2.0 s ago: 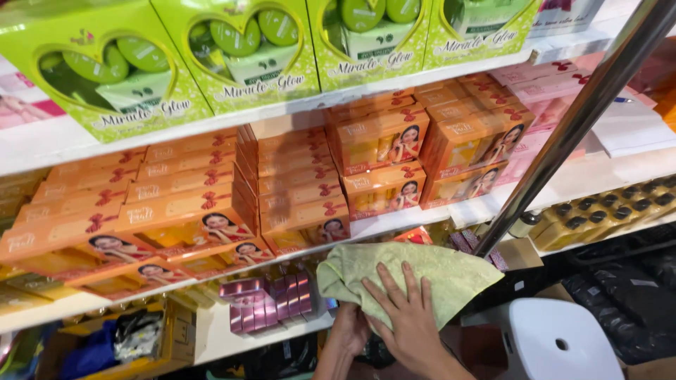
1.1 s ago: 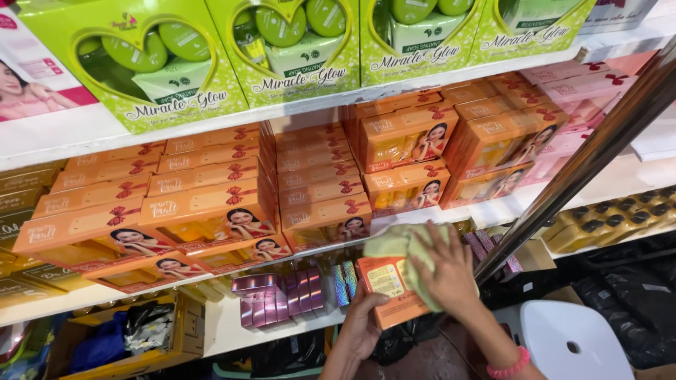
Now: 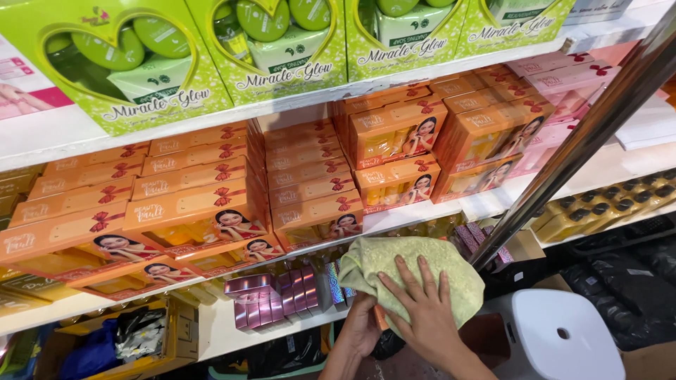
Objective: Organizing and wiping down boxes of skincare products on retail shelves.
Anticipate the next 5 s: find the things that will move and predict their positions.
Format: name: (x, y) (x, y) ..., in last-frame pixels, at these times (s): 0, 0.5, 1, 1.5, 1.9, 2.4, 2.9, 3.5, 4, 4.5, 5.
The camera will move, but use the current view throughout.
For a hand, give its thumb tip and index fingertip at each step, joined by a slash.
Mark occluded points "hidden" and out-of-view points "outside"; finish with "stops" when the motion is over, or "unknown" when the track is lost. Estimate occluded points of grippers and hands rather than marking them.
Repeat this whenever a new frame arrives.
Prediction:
light green cloth: (410, 274) (417, 273) (436, 261) (376, 248) (414, 277) (396, 255) (387, 275) stops
orange skincare box: (380, 311) (386, 304) (383, 271) (376, 305) (383, 296) (360, 301) (385, 298) (349, 225) (313, 188) (272, 153) (270, 137)
left hand: (381, 299)/(379, 275) (387, 294)/(384, 273) (360, 282)/(361, 264) (362, 274)/(351, 252) (361, 305)/(352, 285) (354, 303)/(341, 299) (417, 334)/(389, 291) (337, 239)/(295, 208) (323, 220)/(310, 211) (308, 180)/(257, 152) (309, 167)/(266, 141)
right hand: (387, 310)/(383, 273) (398, 297)/(397, 257) (469, 286)/(462, 258) (373, 288)/(366, 257) (419, 263)/(419, 249) (383, 266)/(388, 254) (402, 288)/(396, 285) (389, 216)/(392, 183) (350, 207)/(367, 165) (304, 146)/(292, 115) (308, 131)/(284, 100)

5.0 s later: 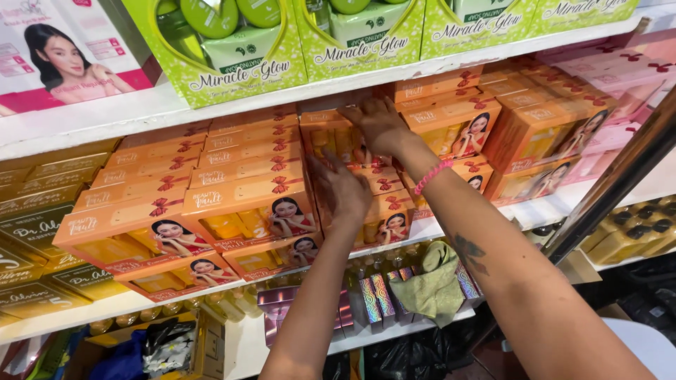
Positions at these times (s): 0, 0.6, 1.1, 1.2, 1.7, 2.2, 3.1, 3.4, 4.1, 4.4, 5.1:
orange skincare box: (338, 137) (333, 129) (339, 135) (341, 132) (353, 120) stops
orange skincare box: (452, 129) (452, 129) (452, 129) (452, 129) (452, 129) (445, 139) (390, 161) (370, 170) (354, 145) (353, 148) (349, 132)
left hand: (362, 174)/(323, 147) (356, 160)/(325, 141) (354, 161)/(322, 139) (352, 158)/(323, 138) (358, 152)/(329, 137) (425, 151)/(397, 128) (360, 177)/(332, 152) (357, 198)/(313, 178) (365, 177)/(319, 159) (362, 181)/(323, 168) (358, 170)/(332, 148)
right hand: (362, 139)/(340, 109) (357, 135)/(343, 108) (363, 160)/(349, 135) (362, 157)/(351, 133) (366, 160)/(352, 137) (458, 160)/(467, 118) (424, 182)/(453, 138) (402, 185)/(425, 139) (380, 175)/(378, 140) (378, 168)/(381, 162) (372, 170)/(369, 152)

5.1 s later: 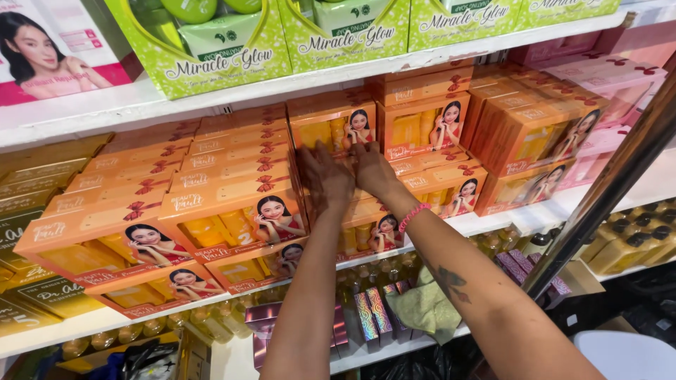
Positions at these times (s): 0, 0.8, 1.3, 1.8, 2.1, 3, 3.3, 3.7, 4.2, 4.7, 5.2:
orange skincare box: (333, 127) (352, 128) (352, 128) (352, 128) (352, 128) (352, 128) (352, 128) (352, 128) hidden hidden hidden
orange skincare box: (549, 129) (549, 129) (557, 129) (525, 130) (406, 147) (349, 151) (353, 148) (355, 143) (362, 134) (362, 134) (349, 137)
left hand: (343, 165)/(318, 144) (393, 144)/(366, 120) (530, 166)/(501, 136) (474, 163)/(451, 136) (367, 172)/(343, 148) (339, 174)/(298, 148) (328, 171)/(320, 145) (328, 163)/(318, 137) (405, 166)/(385, 130) (416, 155)/(391, 139) (335, 171)/(308, 150)
right hand: (357, 165)/(355, 148) (437, 139)/(444, 107) (560, 153)/(596, 135) (545, 148)/(584, 124) (433, 168)/(462, 129) (387, 179)/(374, 152) (380, 175)/(375, 157) (377, 179)/(376, 160) (488, 134)/(503, 110) (452, 175)/(464, 136) (372, 136)/(378, 115)

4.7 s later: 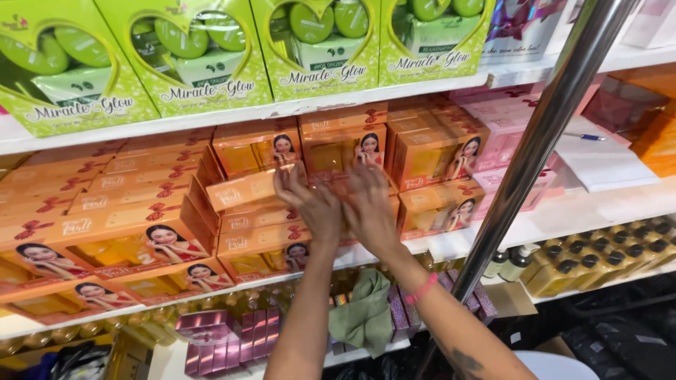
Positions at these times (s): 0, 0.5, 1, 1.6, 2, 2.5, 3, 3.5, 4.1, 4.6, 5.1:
orange skincare box: (259, 149) (242, 160) (235, 159) (204, 166) (204, 166) (204, 166) (204, 166) (204, 166) hidden hidden hidden
orange skincare box: (354, 216) (354, 216) (354, 216) (351, 221) (305, 170) (246, 185) (228, 183) (221, 196) (173, 229) stops
orange skincare box: (348, 198) (348, 198) (348, 198) (348, 198) (348, 198) (348, 198) (348, 198) (345, 207) (341, 218) (263, 196) (231, 199)
left hand: (314, 178)/(287, 163) (247, 187)/(218, 167) (280, 191)/(230, 164) (281, 182)/(261, 156) (265, 191)/(242, 152) (248, 192)/(213, 156) (245, 185)/(229, 152) (248, 201)/(252, 157) (327, 228)/(296, 182) (262, 191)/(213, 169) (223, 209)/(195, 174)
right hand: (346, 198)/(352, 164) (284, 157)/(290, 137) (319, 169)/(321, 150) (346, 227)/(333, 198) (302, 169)/(285, 140) (284, 181)/(315, 141) (285, 179)/(288, 139) (333, 210)/(327, 189) (340, 206)/(323, 183) (277, 186)/(246, 155) (267, 205)/(300, 156)

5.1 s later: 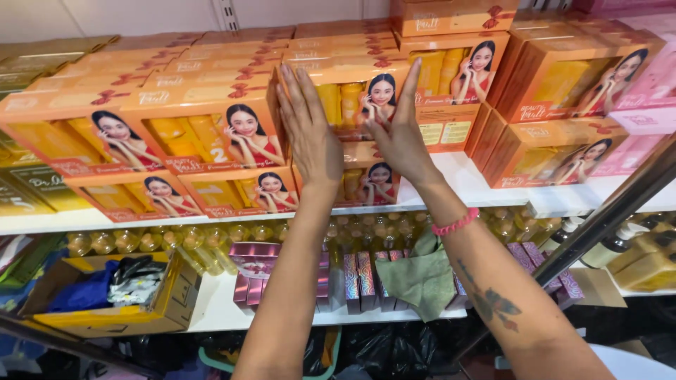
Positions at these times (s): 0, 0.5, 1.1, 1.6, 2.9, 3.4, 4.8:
orange skincare box: (346, 95) (366, 86) (366, 80) (374, 87) (441, 108) stops
left hand: (318, 122)/(299, 67) (341, 127)/(311, 78) (366, 140)/(334, 96) (376, 144)/(352, 99) (371, 221)/(341, 171) (394, 244)/(364, 195) (363, 364)/(331, 356)
right hand: (370, 121)/(422, 61) (318, 164)/(348, 117) (376, 124)/(403, 74) (391, 135)/(424, 81) (431, 202)/(470, 145) (442, 219)/(481, 160) outside/(379, 346)

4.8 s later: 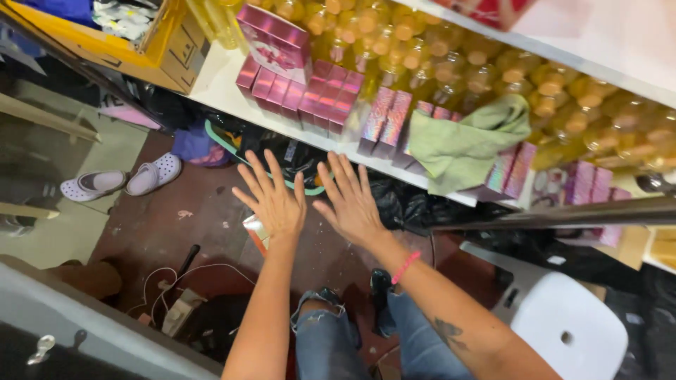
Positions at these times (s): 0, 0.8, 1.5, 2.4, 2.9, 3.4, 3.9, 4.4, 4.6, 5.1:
orange skincare box: (257, 232) (257, 232) (257, 232) (338, 246) (451, 236) (618, 193) hidden hidden hidden hidden
left hand: (300, 175)/(266, 151) (290, 229)/(267, 224) (294, 246)/(272, 247) (318, 253)/(322, 256) (382, 242)/(398, 252) (452, 172)/(447, 179) (595, 74)/(557, 53) outside outside unknown
right hand: (315, 205)/(321, 164) (316, 234)/(312, 210) (310, 244)/(304, 222) (338, 252)/(333, 235) (434, 221)/(434, 181) (545, 180)/(528, 170) outside unknown

